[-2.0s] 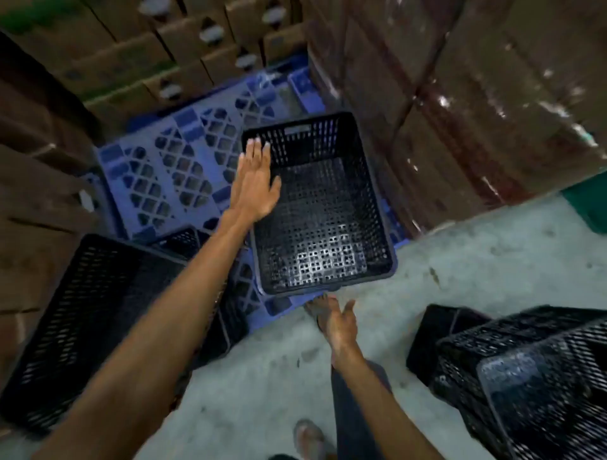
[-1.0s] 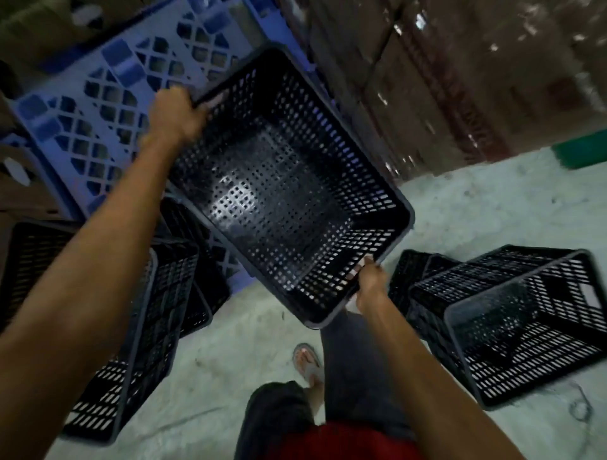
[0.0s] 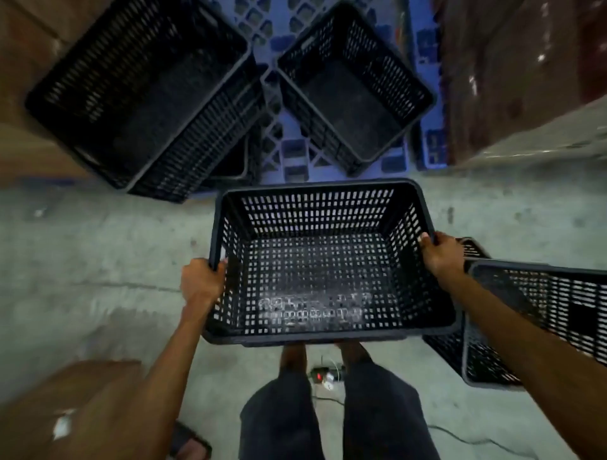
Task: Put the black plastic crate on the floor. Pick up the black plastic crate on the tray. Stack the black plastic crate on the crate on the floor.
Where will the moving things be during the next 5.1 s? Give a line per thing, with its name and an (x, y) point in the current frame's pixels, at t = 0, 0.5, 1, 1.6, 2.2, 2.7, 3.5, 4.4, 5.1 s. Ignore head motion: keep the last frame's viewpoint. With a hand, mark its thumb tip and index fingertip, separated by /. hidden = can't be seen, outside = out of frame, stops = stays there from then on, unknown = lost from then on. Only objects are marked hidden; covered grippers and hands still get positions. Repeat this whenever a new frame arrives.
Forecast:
black perforated plastic crate: (322, 261) (321, 239) (322, 231) (321, 233) (321, 233) (321, 233) (321, 233) hidden hidden
black perforated plastic crate: (152, 100) (152, 100) (152, 100) (152, 100) (152, 100) (152, 100) (142, 80) (304, 253) (321, 253)
left hand: (225, 259)/(214, 281) (260, 241)/(254, 258) (266, 238)/(260, 250) (284, 255)/(276, 248) (292, 204)/(277, 184) (74, 128)/(55, 129) (87, 150)/(92, 158) (198, 258)/(197, 271) (239, 251)/(237, 262)
right hand: (425, 235)/(426, 246) (383, 227)/(387, 235) (378, 226)/(386, 227) (360, 237)/(371, 217) (369, 183)/(382, 147) (181, 30)/(195, 2) (207, 9)/(216, 9) (410, 225)/(413, 226) (404, 242)/(406, 243)

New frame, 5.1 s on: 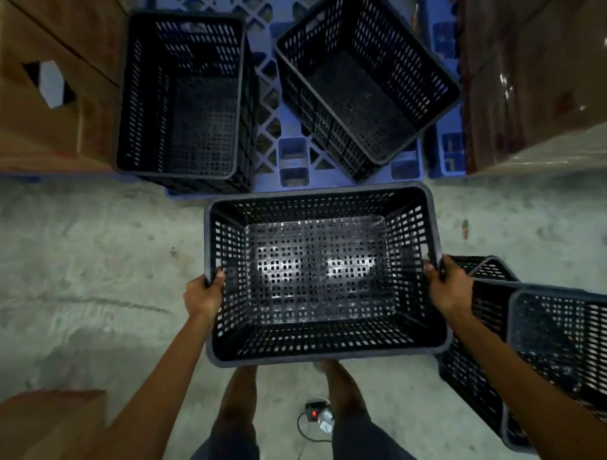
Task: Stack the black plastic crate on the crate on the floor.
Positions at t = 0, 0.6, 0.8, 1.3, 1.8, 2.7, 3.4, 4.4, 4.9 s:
black perforated plastic crate: (324, 275) (327, 253) (324, 260) (327, 255) (326, 251) (327, 244) (326, 245) (326, 252) (340, 262)
left hand: (221, 270)/(218, 283) (235, 242)/(232, 245) (232, 251)/(230, 258) (237, 248)/(236, 252) (234, 247)/(232, 248) (231, 250)/(223, 258) (231, 248)/(222, 258) (237, 259)/(229, 235) (302, 234)/(293, 200)
right hand: (431, 264)/(432, 265) (428, 248)/(428, 250) (426, 252)/(425, 250) (429, 249)/(429, 245) (426, 250)/(427, 244) (429, 249)/(435, 244) (427, 259)/(434, 253) (413, 259)/(430, 234) (413, 251)/(439, 218)

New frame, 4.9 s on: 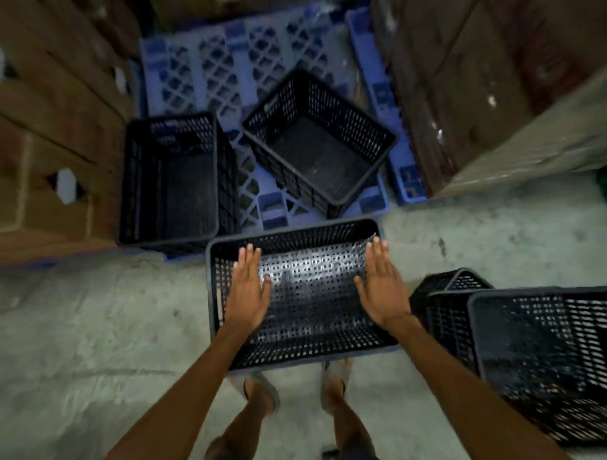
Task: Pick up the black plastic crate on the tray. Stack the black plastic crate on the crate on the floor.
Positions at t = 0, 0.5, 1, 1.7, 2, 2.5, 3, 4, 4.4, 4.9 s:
black perforated plastic crate: (318, 142) (318, 142) (313, 149) (324, 79) (292, 43) (274, 253) (294, 306) (299, 288) (300, 290) (304, 298)
left hand: (266, 277)/(256, 251) (274, 133)/(268, 111) (271, 106)/(262, 94) (227, 26)/(224, 32) outside (60, 277)/(48, 274) (135, 336)/(135, 329) (156, 318)/(153, 317) (161, 328)/(128, 294) (158, 320)/(141, 290)
right hand: (360, 276)/(375, 245) (350, 180)/(376, 163) (366, 171)/(385, 169) (419, 87)/(439, 74) (472, 28)/outside (444, 223)/(463, 193) (428, 283)/(440, 255) (427, 266)/(440, 241) (410, 278)/(437, 235) (412, 276)/(428, 236)

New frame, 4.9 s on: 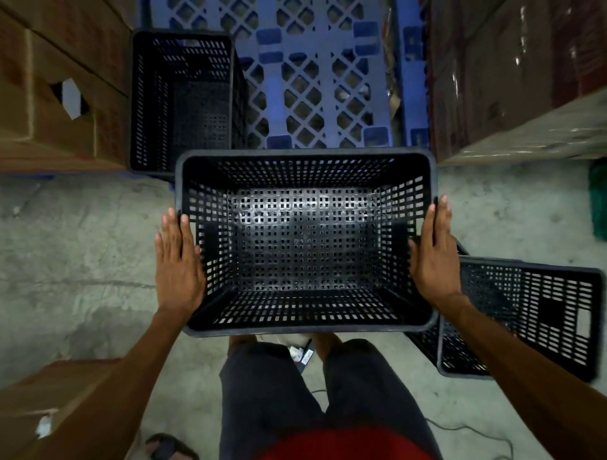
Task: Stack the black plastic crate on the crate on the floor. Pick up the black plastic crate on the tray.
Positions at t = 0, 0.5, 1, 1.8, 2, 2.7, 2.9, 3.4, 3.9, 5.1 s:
black perforated plastic crate: (307, 242) (335, 234) stops
black perforated plastic crate: (187, 102) (187, 102) (187, 102) (187, 102) (182, 105) (192, 104) (167, 66) outside (215, 49) (316, 203)
left hand: (192, 248)/(177, 220) (180, 261)/(170, 229) outside (110, 162)/(121, 172) (150, 154)/(153, 160) (155, 165)/(163, 167) (103, 133)/(117, 145) outside unknown
right hand: (412, 239)/(435, 208) (354, 242)/(384, 210) (25, 229)/(36, 180) (147, 61)/(149, 33) (175, 46)/(173, 16) (187, 11)/(193, 9) outside unknown

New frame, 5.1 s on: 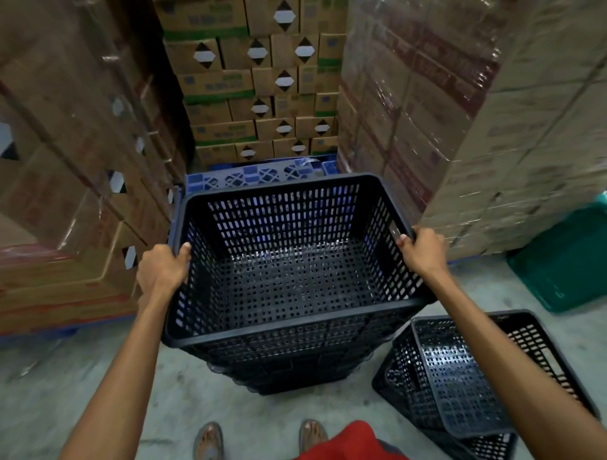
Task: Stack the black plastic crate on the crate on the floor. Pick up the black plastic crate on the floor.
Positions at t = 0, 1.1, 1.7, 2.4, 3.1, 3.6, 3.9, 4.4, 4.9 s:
black perforated plastic crate: (296, 261) (292, 259) (293, 259) (314, 333) stops
black perforated plastic crate: (493, 375) (493, 375) (493, 375) (493, 375) (493, 375) (485, 366) (486, 368) (487, 372) (482, 367)
left hand: (186, 243)/(172, 267) (189, 261)/(162, 233) (197, 267)/(175, 230) (444, 265)/(449, 231) (454, 384)/(446, 369) (439, 373)/(424, 378) (432, 376)/(423, 383) (430, 370)/(421, 369) (418, 359)/(412, 355)
right hand: (405, 234)/(411, 235) (388, 240)/(398, 201) (375, 241)/(393, 211) (528, 321)/(564, 300) (571, 404)/(595, 394) (561, 368)/(576, 357) (584, 371)/(571, 365) (569, 378)/(583, 369) (563, 370)/(564, 381)

